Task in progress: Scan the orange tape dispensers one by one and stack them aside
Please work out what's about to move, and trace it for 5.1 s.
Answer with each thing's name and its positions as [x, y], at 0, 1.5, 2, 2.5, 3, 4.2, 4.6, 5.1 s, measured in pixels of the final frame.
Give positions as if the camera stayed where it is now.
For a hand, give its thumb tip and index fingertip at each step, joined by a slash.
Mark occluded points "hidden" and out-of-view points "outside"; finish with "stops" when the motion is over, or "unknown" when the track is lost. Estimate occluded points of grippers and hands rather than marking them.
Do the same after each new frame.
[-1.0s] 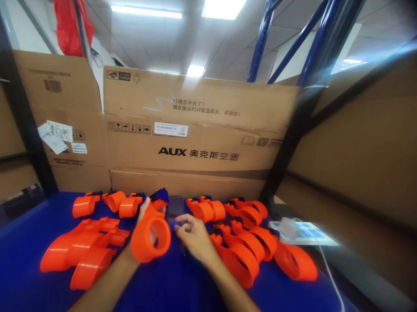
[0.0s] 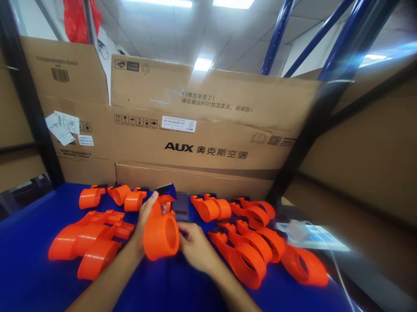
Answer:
orange tape dispenser: hidden [181, 253] [178, 252] [182, 248] [182, 250] [173, 249] stops
right hand: [174, 229]/[169, 234] [190, 220]/[185, 210] [188, 218]/[184, 209] [191, 226]/[184, 206] [190, 227]/[185, 209] [205, 207]/[200, 208] [199, 227]/[192, 223] [208, 222]/[196, 213]

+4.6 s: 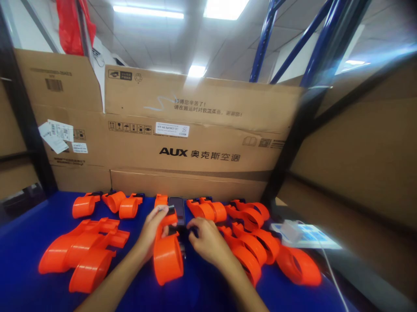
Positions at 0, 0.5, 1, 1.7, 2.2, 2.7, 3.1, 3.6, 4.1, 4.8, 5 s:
orange tape dispenser: [167, 251] [169, 252] [172, 256] [172, 256] [151, 239] [159, 247] [167, 253] [174, 263] [177, 261] [156, 248] [157, 248]
left hand: [168, 208]/[171, 213] [169, 208]/[171, 214] [173, 211]/[174, 213] [175, 215]/[176, 208] [153, 199]/[155, 210] unknown
right hand: [194, 231]/[187, 228] [203, 226]/[192, 217] [197, 219]/[191, 217] [186, 220]/[184, 211] [189, 228]/[188, 224] [186, 247]/[184, 238] [187, 221]/[185, 220] [185, 216]/[184, 216] [187, 214]/[186, 213] [197, 220]/[195, 222] [195, 241]/[191, 242]

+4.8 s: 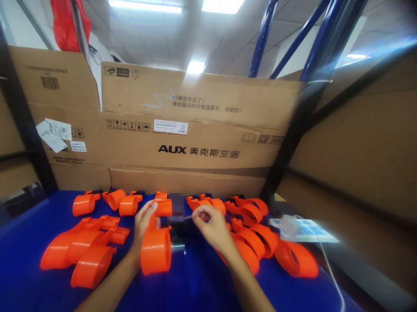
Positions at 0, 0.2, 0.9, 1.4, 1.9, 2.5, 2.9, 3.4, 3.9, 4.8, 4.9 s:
orange tape dispenser: [156, 244] [157, 244] [168, 240] [183, 219] [146, 198] [145, 205] stops
orange tape dispenser: [130, 205] [130, 205] [130, 205] [130, 205] [130, 202] [131, 199] [131, 198] [156, 204] [192, 239] [178, 247] [178, 247]
left hand: [157, 203]/[159, 205] [157, 204]/[159, 206] [161, 204]/[161, 203] [185, 236]/[181, 204] [141, 207]/[148, 189] [134, 216]/[146, 193] [125, 206]/[140, 187] [153, 218]/[171, 184] [193, 266]/[208, 226] [178, 210]/[179, 211] [178, 210]/[179, 209]
right hand: [196, 216]/[194, 218] [194, 237]/[191, 237] [180, 240]/[175, 220] [187, 219]/[187, 202] [201, 203]/[194, 200] [198, 205]/[192, 208] [197, 207]/[191, 210] [196, 207]/[191, 206] [194, 208]/[194, 217] [189, 220]/[190, 229] [189, 219]/[192, 230]

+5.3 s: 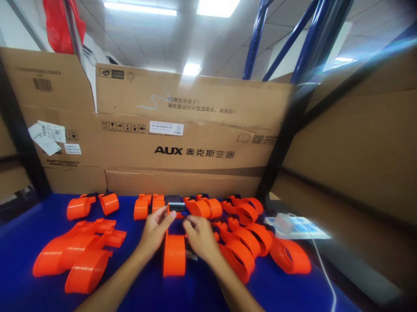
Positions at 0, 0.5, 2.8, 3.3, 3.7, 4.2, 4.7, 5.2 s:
orange tape dispenser: [175, 248] [175, 249] hidden hidden hidden [165, 248] [168, 251] [171, 254]
right hand: [186, 220]/[192, 232] [187, 219]/[192, 231] [200, 274]/[202, 254] [201, 291]/[201, 269] [193, 267]/[198, 254] [187, 224]/[189, 212] [180, 219]/[179, 205] [182, 220]/[178, 206]

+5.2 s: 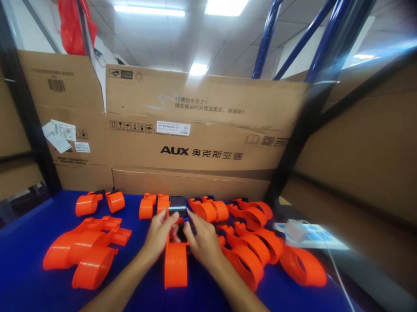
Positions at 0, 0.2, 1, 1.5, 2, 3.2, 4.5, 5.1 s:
orange tape dispenser: [176, 257] [175, 256] [177, 257] [175, 259] [174, 262] [168, 257] [161, 247] [177, 259]
left hand: [178, 212]/[178, 216] [177, 211]/[177, 217] [181, 214]/[182, 218] [181, 214]/[178, 223] [178, 212]/[180, 220] [175, 209]/[174, 216] [163, 198]/[169, 212] [180, 213]/[184, 214]
right hand: [187, 222]/[183, 207] [186, 222]/[183, 206] [187, 229]/[182, 209] [187, 228]/[181, 212] [185, 226]/[181, 212] [199, 227]/[191, 219] [185, 230]/[181, 224] [190, 212]/[189, 214]

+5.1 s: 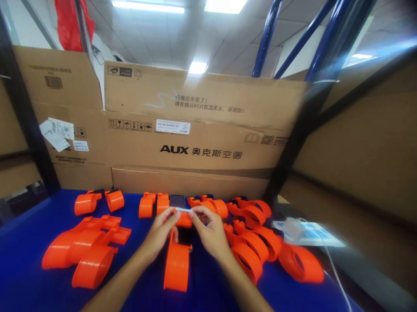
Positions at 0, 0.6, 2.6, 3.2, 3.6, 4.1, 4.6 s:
orange tape dispenser: [177, 257] [178, 255] hidden [182, 215] [133, 189] [130, 205] [130, 205]
right hand: [190, 211]/[189, 213] [192, 210]/[191, 209] [180, 229]/[176, 227] [188, 220]/[189, 198] [194, 213]/[192, 199] [195, 211]/[191, 204] [196, 210]/[193, 205]

